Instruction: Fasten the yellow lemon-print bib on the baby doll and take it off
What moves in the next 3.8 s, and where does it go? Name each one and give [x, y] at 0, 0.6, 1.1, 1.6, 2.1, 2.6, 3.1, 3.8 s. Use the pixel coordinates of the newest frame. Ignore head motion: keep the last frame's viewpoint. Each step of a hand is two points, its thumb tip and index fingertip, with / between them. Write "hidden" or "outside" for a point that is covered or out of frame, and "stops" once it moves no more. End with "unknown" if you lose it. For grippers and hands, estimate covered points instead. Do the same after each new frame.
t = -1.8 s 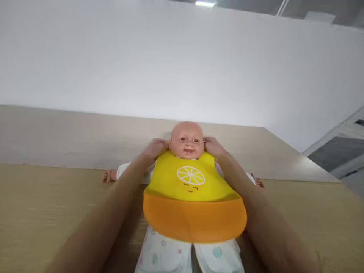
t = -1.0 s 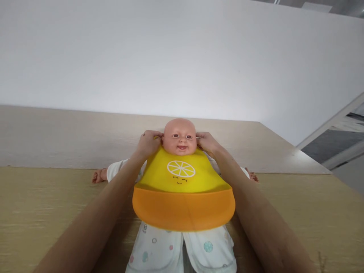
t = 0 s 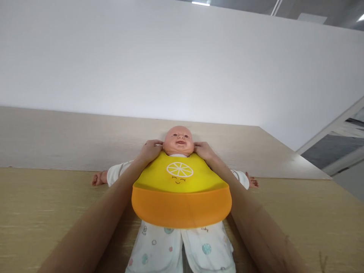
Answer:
yellow lemon-print bib: [181, 184] [180, 184] [181, 193] [182, 171] [182, 177] stops
left hand: [161, 148]/[166, 147] [152, 172]/[153, 167] [145, 222]/[148, 191] [154, 188]/[152, 168] [144, 189]/[149, 178] [145, 191]/[147, 179] [126, 272]/[135, 228] [127, 264]/[138, 255]
right hand: [192, 152]/[187, 150] [211, 178]/[206, 169] [215, 203]/[209, 178] [209, 175]/[208, 163] [218, 182]/[210, 183] [222, 186]/[210, 185] [232, 263]/[226, 234] [235, 256]/[224, 230]

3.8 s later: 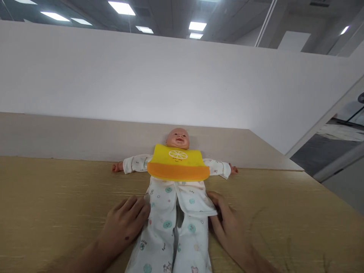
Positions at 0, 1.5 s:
left hand: [142, 212]/[148, 211] [137, 212]/[148, 200]

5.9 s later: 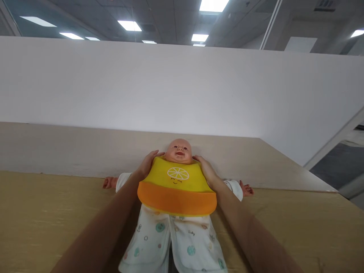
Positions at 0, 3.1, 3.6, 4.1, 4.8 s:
yellow lemon-print bib: [177, 185] outside outside outside outside
baby doll in white pajamas: [177, 201] outside outside outside outside
left hand: [160, 151]/[167, 154] outside/[164, 228] outside/[160, 217] [149, 268]/[155, 226] [147, 261]/[164, 232]

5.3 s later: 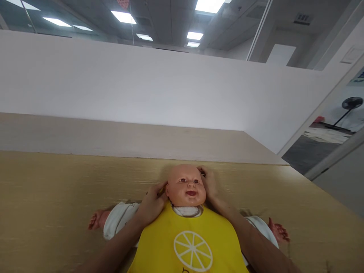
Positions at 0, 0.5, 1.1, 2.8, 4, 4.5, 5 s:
yellow lemon-print bib: [192, 247] [192, 247] [191, 245] [293, 230] [272, 200] [275, 202] [277, 206]
left hand: [170, 191]/[176, 182] [170, 190]/[176, 184] [165, 183]/[160, 171] [161, 191]/[164, 188] [161, 193]/[164, 191] [161, 193]/[166, 191] [156, 204]/[161, 196]
right hand: [196, 171]/[194, 175] [195, 172]/[194, 176] [199, 164]/[200, 163] [337, 116]/[319, 121] [293, 172]/[294, 174] [311, 196]/[311, 199] [322, 209]/[331, 211]

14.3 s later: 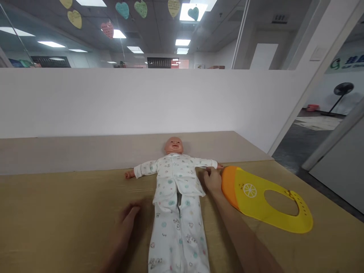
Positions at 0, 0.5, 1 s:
right hand: [208, 173]/[206, 170] [209, 171]/[206, 169] [207, 169]/[209, 162]

